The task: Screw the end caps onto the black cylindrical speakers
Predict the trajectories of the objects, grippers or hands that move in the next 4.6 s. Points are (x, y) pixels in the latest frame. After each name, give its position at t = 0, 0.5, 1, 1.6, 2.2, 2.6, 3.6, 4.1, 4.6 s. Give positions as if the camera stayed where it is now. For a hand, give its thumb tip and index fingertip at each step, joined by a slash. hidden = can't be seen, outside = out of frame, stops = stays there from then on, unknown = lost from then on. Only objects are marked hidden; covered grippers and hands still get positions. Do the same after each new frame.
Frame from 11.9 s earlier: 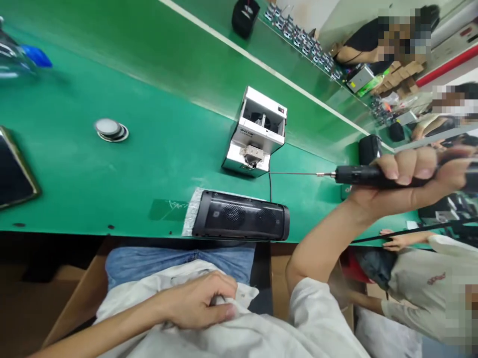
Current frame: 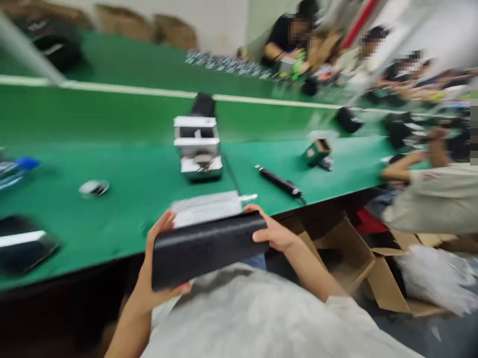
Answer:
black electric screwdriver: (280, 183) (280, 183) (280, 183) (280, 183) (280, 183) (280, 183) (280, 183) (275, 184) (270, 200)
black cylindrical speaker: (209, 249) (204, 210) (195, 208) (196, 209) (199, 210) (200, 214) (200, 218) (201, 217) (196, 217)
left hand: (193, 286)/(163, 225) (181, 228)/(164, 194) (190, 227)/(169, 189) (194, 229)/(169, 195) (186, 225)/(179, 203) (189, 230)/(179, 205) (191, 241)/(169, 207) (187, 231)/(164, 201) (230, 234)/(231, 199)
right hand: (253, 242)/(245, 212) (230, 202)/(238, 185) (226, 223)/(235, 190) (230, 220)/(234, 189) (236, 209)/(239, 188) (234, 224)/(243, 197) (249, 215)/(254, 198) (281, 186)/(288, 185) (276, 211)/(287, 197)

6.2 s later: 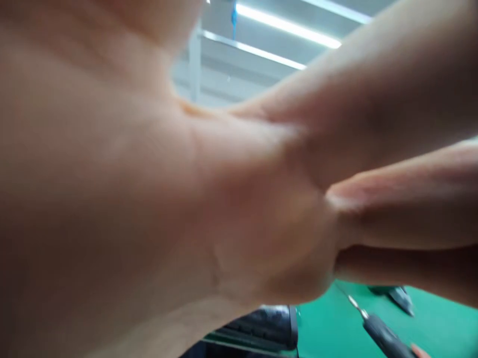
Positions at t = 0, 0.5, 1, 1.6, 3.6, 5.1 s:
black electric screwdriver: hidden hidden (331, 237) (293, 187) (229, 223) (282, 197)
black cylindrical speaker: (250, 329) (250, 329) (258, 326) stops

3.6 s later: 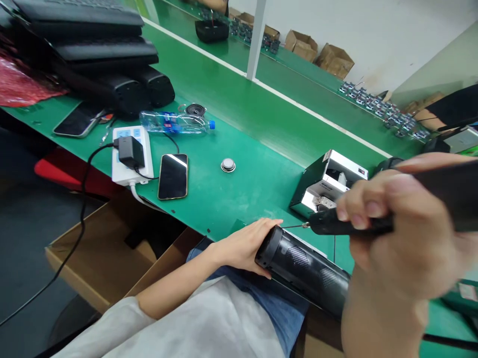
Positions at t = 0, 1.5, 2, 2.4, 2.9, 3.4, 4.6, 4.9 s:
black electric screwdriver: (407, 204) outside outside (465, 219) (433, 234) (441, 238) outside outside
left hand: (274, 284)/(286, 223) (272, 281)/(283, 225) (272, 281)/(283, 227) (272, 282)/(283, 227) (273, 283)/(283, 230) (274, 282)/(283, 229) (266, 276)/(281, 225) (265, 272)/(282, 226)
right hand: (356, 175)/(383, 171) (463, 166)/outside unknown

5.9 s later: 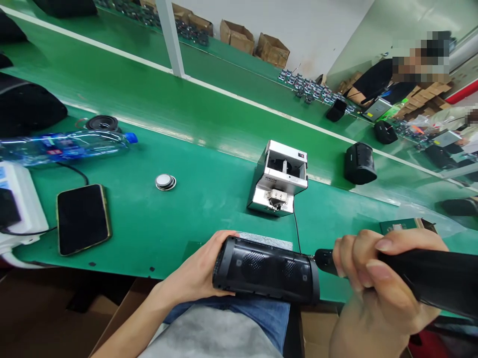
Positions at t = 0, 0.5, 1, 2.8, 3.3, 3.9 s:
black electric screwdriver: (411, 273) (399, 269) outside hidden hidden (455, 203)
right hand: (363, 252)/(384, 250) (360, 252)/(385, 255) (439, 184)/outside unknown

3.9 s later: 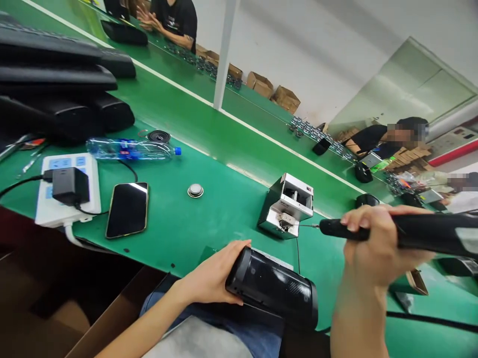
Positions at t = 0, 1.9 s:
left hand: (240, 308)/(252, 244) (250, 291)/(258, 245)

